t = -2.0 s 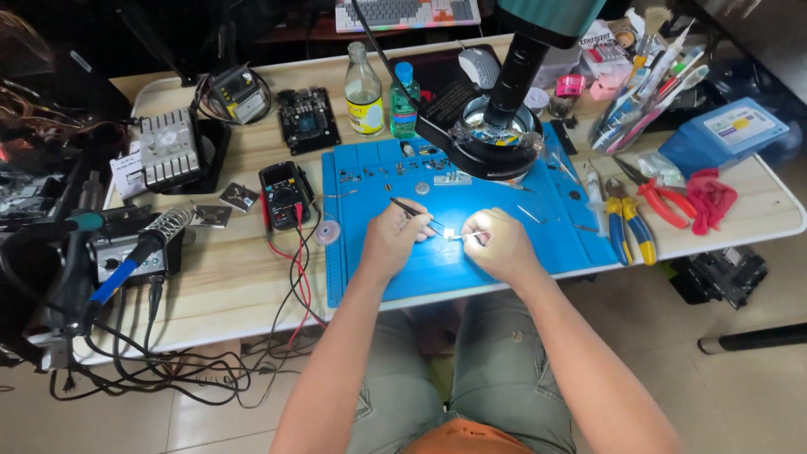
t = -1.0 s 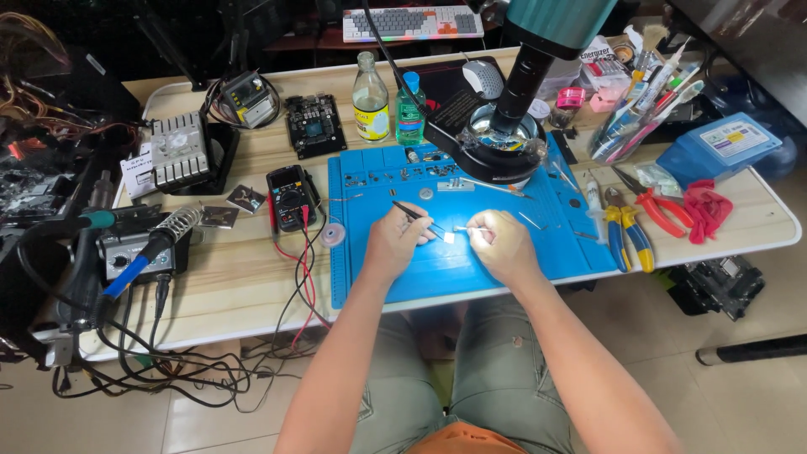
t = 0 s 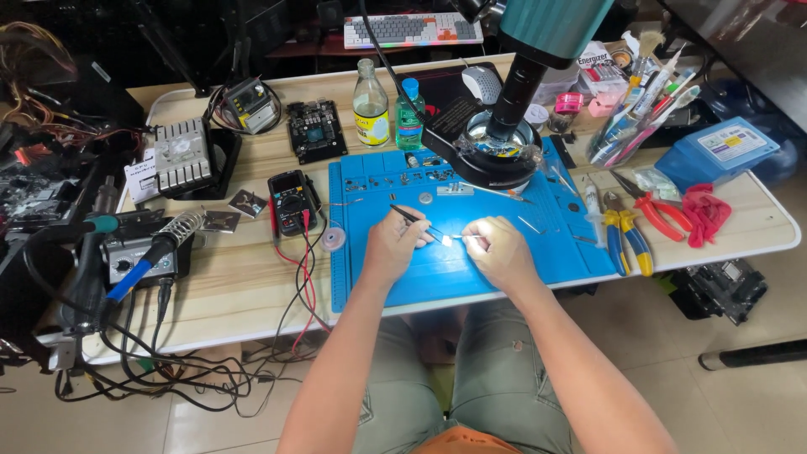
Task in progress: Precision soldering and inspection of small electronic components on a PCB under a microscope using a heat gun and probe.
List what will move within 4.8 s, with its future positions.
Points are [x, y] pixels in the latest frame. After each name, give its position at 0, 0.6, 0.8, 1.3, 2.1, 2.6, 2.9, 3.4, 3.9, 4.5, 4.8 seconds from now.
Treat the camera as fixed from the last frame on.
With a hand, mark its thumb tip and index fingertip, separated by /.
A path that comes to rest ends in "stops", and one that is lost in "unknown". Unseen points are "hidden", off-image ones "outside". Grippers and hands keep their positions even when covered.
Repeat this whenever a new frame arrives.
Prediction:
black tweezers: [416, 222] [416, 223] [416, 223] [416, 222] [416, 221] [412, 221] [402, 215] stops
white cotton swab: [468, 236] [468, 238] [468, 239] [467, 235] [486, 228] [488, 229] hidden hidden hidden [493, 231] [493, 231]
left hand: [426, 220]/[425, 218] [426, 220]/[425, 219] [427, 220]/[425, 219] [427, 220]/[425, 219] [427, 221]/[426, 220] [424, 218]/[422, 217] [415, 213]/[413, 211] stops
right hand: [469, 238]/[468, 238] [469, 239]/[470, 242] [469, 239]/[471, 244] [469, 240]/[469, 243] [486, 230]/[486, 228] [484, 233]/[486, 224] [485, 237]/[478, 231] [472, 254]/[453, 247] [476, 259]/[469, 261] [666, 191]/[670, 185] [702, 210]/[699, 202]

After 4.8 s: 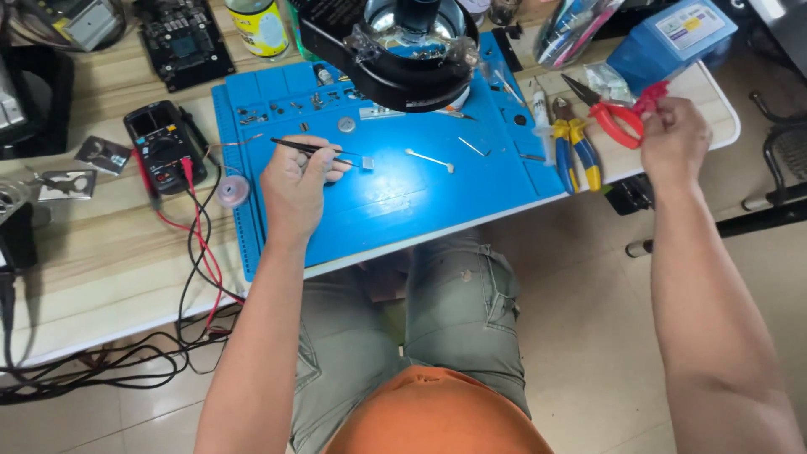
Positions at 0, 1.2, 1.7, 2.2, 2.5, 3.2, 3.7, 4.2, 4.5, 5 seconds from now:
small square chip: [367, 161] [367, 161] [367, 161] [367, 161] [367, 161] [367, 161] [373, 176] [375, 181] stops
red cloth: [652, 100] [376, 193] [373, 190] [402, 203] [533, 177] [599, 119] stops
left hand: [326, 147]/[325, 143] [317, 144]/[316, 141] [317, 143]/[317, 141] [317, 144]/[317, 143] [325, 147]/[323, 144] [330, 151]/[329, 146] [327, 151]/[325, 147] [337, 178]/[337, 154] [351, 170]/[353, 150] [364, 182]/[371, 171]
right hand: [653, 112]/[651, 103] [374, 193]/[377, 189] [373, 187]/[374, 186] [401, 199]/[397, 202] [536, 149]/[547, 142] [387, 182]/[387, 152] [379, 180]/[382, 168] stops

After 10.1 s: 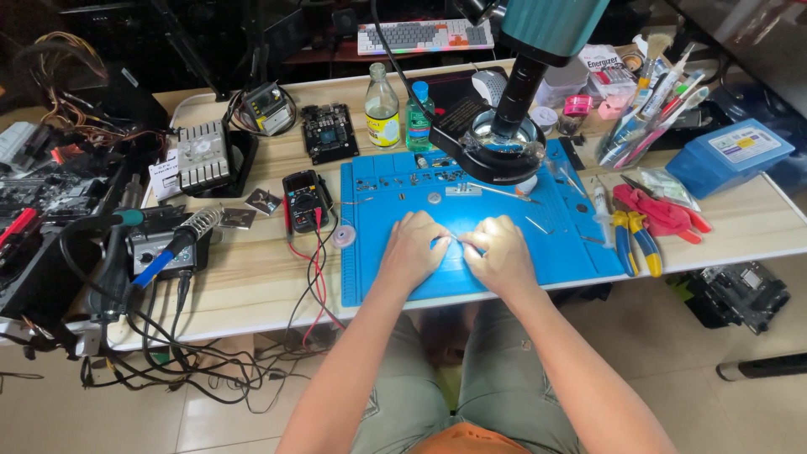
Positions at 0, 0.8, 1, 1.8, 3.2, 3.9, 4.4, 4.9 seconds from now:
white cotton swab: hidden [495, 233] [493, 235] [470, 233] stops
right hand: [467, 244]/[464, 242] [507, 242]/[503, 234] [506, 237]/[503, 237] [482, 231]/[486, 235] [480, 236]/[479, 239] stops

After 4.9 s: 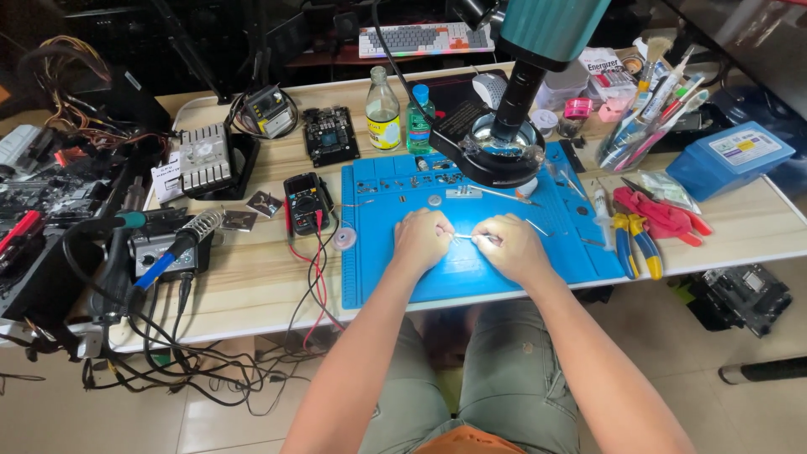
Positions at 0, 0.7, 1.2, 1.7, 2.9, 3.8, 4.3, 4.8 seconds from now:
white cotton swab: [469, 236] [489, 226] [491, 223] [487, 230] [470, 239] [571, 202] stops
left hand: [444, 235]/[449, 234] [442, 235]/[448, 233] [451, 244]/[455, 238] [454, 236]/[448, 241] [437, 245]/[449, 244] [443, 246]/[449, 241] [420, 164]/[407, 153] [406, 134]/[360, 96]
right hand: [478, 238]/[478, 239] [491, 228]/[491, 226] [496, 223]/[493, 223] [492, 229]/[492, 231] [476, 236]/[481, 242] [580, 187]/[582, 186] [584, 188]/[582, 195] [618, 167]/[617, 177]

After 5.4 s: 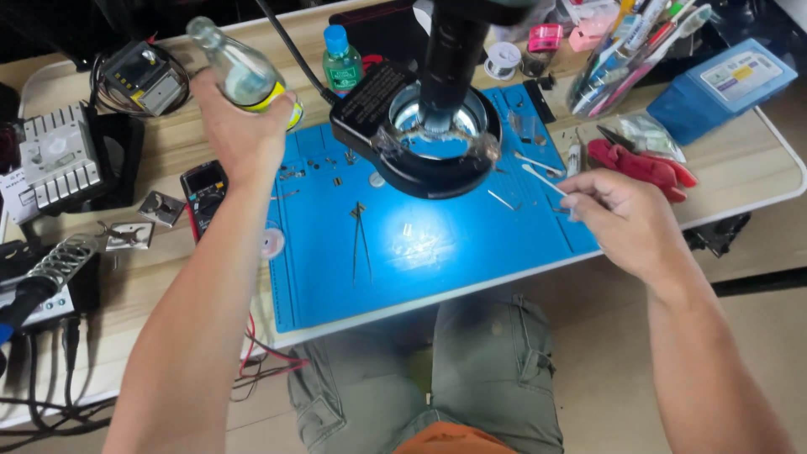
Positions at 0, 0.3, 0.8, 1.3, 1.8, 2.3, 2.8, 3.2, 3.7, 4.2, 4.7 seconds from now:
white cotton swab: [549, 183] [529, 215] [473, 272] [481, 286] [451, 297] [448, 296] [497, 235] [451, 217] [450, 214] [430, 220] [424, 222]
glass bottle with yellow label: [247, 78] [255, 154] [360, 276] [386, 284] [395, 294] [394, 295] [318, 232] [261, 92] [278, 66] [277, 74] [277, 74]
left hand: [290, 95]/[228, 75] [293, 187]/[235, 143] [349, 312]/[348, 242] [367, 310]/[375, 254] [353, 300]/[388, 256] [354, 300]/[389, 257] [340, 259]/[310, 192] [301, 115]/[242, 77] [305, 89]/[262, 53] [345, 164]/[336, 152] [397, 250]/[395, 232]
right hand: [570, 197]/[559, 187] [554, 226]/[539, 222] [517, 268]/[504, 264] [534, 274]/[515, 275] [480, 303]/[484, 295] [475, 299]/[478, 291] [526, 242]/[515, 236] [470, 219]/[468, 229] [468, 213]/[461, 216] [453, 220]/[449, 225] [439, 222]/[439, 226]

